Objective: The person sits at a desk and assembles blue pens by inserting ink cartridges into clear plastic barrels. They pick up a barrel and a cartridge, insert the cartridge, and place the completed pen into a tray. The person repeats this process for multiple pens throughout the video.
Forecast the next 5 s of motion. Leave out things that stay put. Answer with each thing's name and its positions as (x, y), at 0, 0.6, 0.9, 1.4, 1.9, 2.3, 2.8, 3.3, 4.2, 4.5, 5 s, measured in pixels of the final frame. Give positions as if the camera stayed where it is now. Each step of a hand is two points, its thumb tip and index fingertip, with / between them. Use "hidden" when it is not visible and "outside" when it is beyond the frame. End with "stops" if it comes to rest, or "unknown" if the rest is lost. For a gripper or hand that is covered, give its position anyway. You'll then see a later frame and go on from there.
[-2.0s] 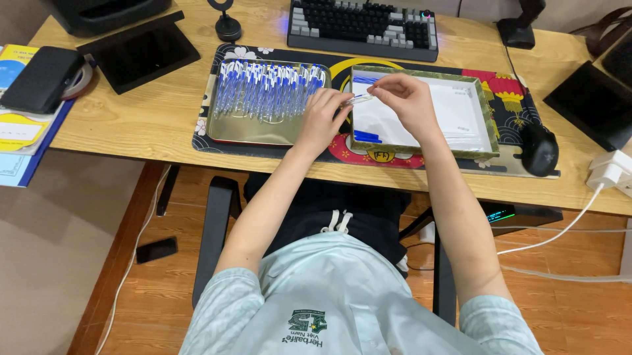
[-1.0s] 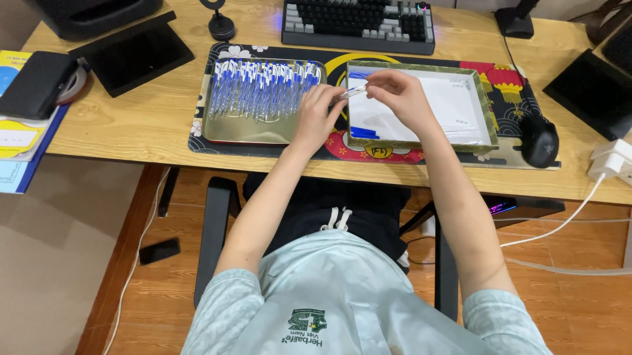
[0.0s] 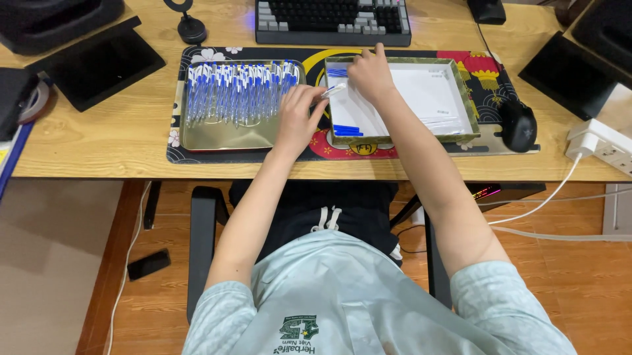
blue ink cartridge: hidden (359, 64) (376, 62) (378, 59) (374, 61) (369, 66) hidden hidden hidden hidden hidden
blue pen plunger: hidden hidden hidden hidden hidden hidden (348, 128) (351, 118) (358, 85) (357, 87) (351, 89)
right hand: (355, 77)/(356, 74) (366, 66)/(366, 69) (378, 59)/(379, 53) (385, 53)/(387, 49) (382, 52)/(382, 52) (375, 58)/(375, 59) (345, 131)/(345, 125) (354, 119)/(351, 114) (358, 88)/(353, 83) (358, 90)/(352, 83) (351, 91)/(347, 86)

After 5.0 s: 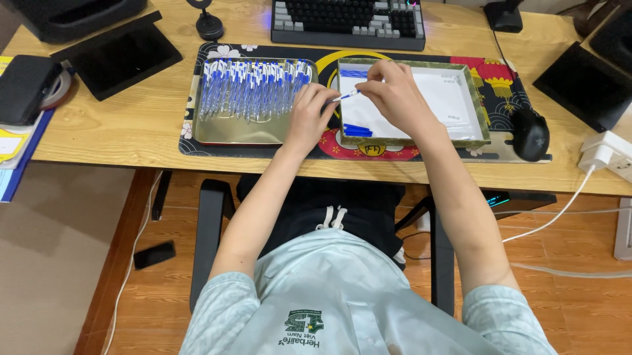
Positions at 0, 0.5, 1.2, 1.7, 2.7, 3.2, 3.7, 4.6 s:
clear pen barrel with white clip: (338, 99) (336, 98) (340, 103) (339, 97) (281, 80) hidden hidden hidden
clear pen barrel with white clip: hidden hidden hidden hidden hidden (445, 128) (448, 127) (370, 94)
left hand: (337, 103)/(337, 95) (336, 102)/(337, 94) (340, 106)/(341, 99) (339, 103)/(339, 92) (297, 67)/(291, 63) (331, 100)/(334, 99) (332, 101)/(334, 100) (359, 107)/(360, 94)
right hand: (362, 91)/(358, 87) (376, 90)/(374, 84) (364, 99)/(365, 98) (375, 81)/(373, 91) (383, 91)/(381, 93) (428, 124)/(427, 121) (428, 130)/(428, 124) (391, 91)/(392, 88)

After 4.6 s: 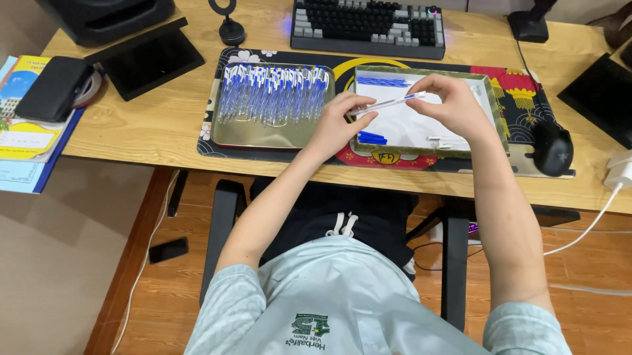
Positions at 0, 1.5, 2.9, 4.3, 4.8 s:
clear pen barrel with white clip: (386, 104) (367, 121) (365, 118) (365, 114) (361, 111)
left hand: (374, 115)/(375, 102) (374, 126)/(375, 116) (366, 122)/(369, 115) (368, 119)/(370, 112) (366, 116)/(366, 108)
right hand: (407, 101)/(409, 98) (476, 124)/(479, 128) (393, 109)/(390, 107) (392, 114)/(388, 107) (393, 94)/(389, 85)

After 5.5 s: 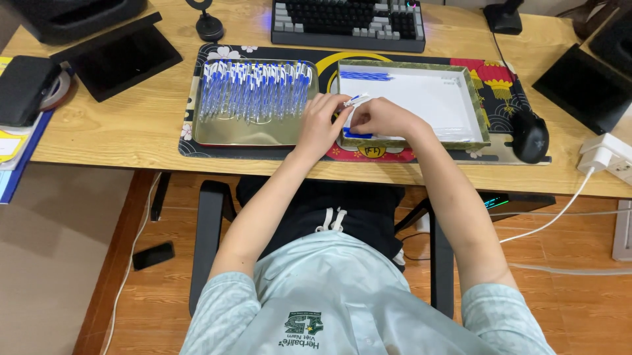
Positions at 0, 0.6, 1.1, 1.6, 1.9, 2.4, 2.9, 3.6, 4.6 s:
blue ink cartridge: hidden hidden (364, 72) (380, 63) (405, 59) (394, 63) (380, 72) hidden hidden
blue pen plunger: hidden hidden hidden hidden hidden hidden hidden (357, 132) (374, 84)
right hand: (351, 134)/(352, 128) (368, 79)/(367, 75) (363, 77)/(368, 80) (379, 63)/(378, 62) (410, 54)/(413, 47) (406, 53)/(411, 47) (385, 65)/(390, 62) (355, 132)/(357, 128) (373, 89)/(370, 79)

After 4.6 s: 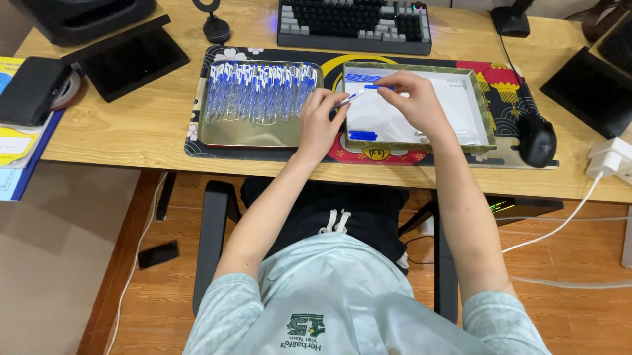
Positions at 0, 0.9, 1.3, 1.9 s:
right hand: (379, 91)/(376, 82) (378, 83)/(377, 78) (371, 86)/(373, 85) (367, 93)/(369, 95)

